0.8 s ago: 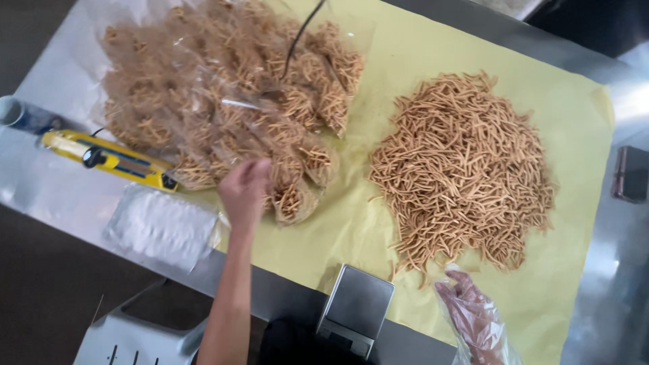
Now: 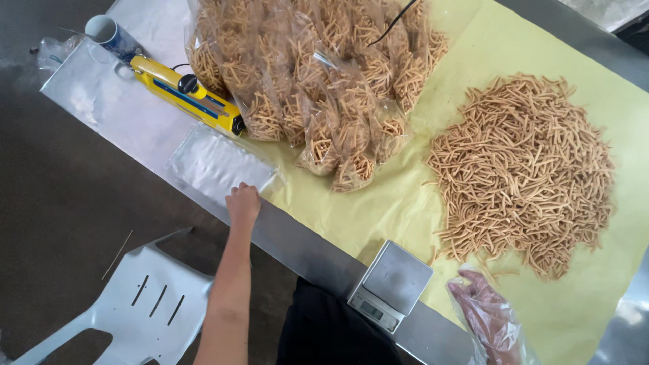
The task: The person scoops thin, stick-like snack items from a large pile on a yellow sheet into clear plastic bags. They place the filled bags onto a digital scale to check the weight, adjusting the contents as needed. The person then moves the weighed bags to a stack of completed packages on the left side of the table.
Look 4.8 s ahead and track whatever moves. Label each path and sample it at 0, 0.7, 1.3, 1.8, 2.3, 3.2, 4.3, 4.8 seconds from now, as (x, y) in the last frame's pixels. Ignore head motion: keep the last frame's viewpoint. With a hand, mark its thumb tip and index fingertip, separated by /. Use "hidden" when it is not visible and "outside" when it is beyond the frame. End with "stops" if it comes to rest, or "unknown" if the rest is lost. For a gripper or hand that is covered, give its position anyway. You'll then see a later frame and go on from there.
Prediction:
clear plastic bag: hidden (236, 178) (305, 225) (433, 198) (471, 211) (464, 208) (492, 216) (485, 220)
left hand: (255, 196)/(256, 195) (236, 148)/(235, 144) (304, 229)/(310, 229) (403, 229)/(427, 206) (473, 239)/(482, 225) (487, 236)/(500, 214) (481, 232)/(488, 189) (467, 226)/(489, 201)
right hand: (451, 288)/(461, 275) (447, 299)/(456, 283) (455, 306)/(453, 306) (546, 332)/(526, 319) (569, 265)/(547, 259) (583, 257)/(569, 236) (571, 288)/(544, 266) (480, 261)/(459, 248)

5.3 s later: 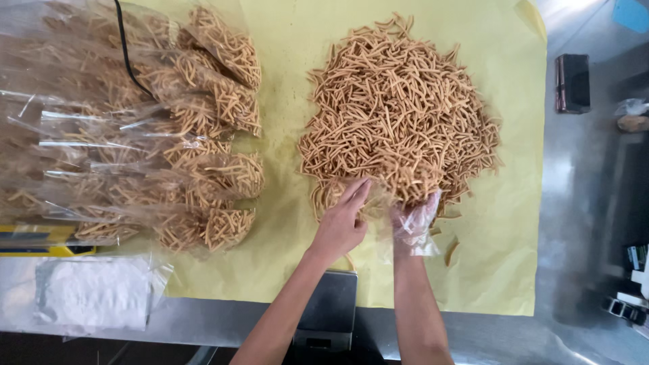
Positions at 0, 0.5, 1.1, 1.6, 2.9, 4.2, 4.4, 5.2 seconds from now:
clear plastic bag: (343, 199) (334, 206) (327, 234) (310, 248) (300, 277) (321, 333) (318, 334) (308, 342)
handful of snack sticks: (411, 180) (408, 208) hidden hidden hidden hidden hidden hidden
left hand: (358, 223)/(368, 180) (359, 223)/(367, 181) (314, 260)/(309, 209) (298, 270)/(300, 233) (294, 295)/(299, 255) outside/(336, 339) outside/(334, 346) (319, 364)/(329, 352)
right hand: (421, 194)/(425, 174) (438, 207)/(432, 190) (437, 217)/(436, 200) (405, 255)/(406, 248) (360, 241)/(360, 225) (413, 215)/(418, 220) (395, 210)/(403, 210) (434, 248)/(434, 251)

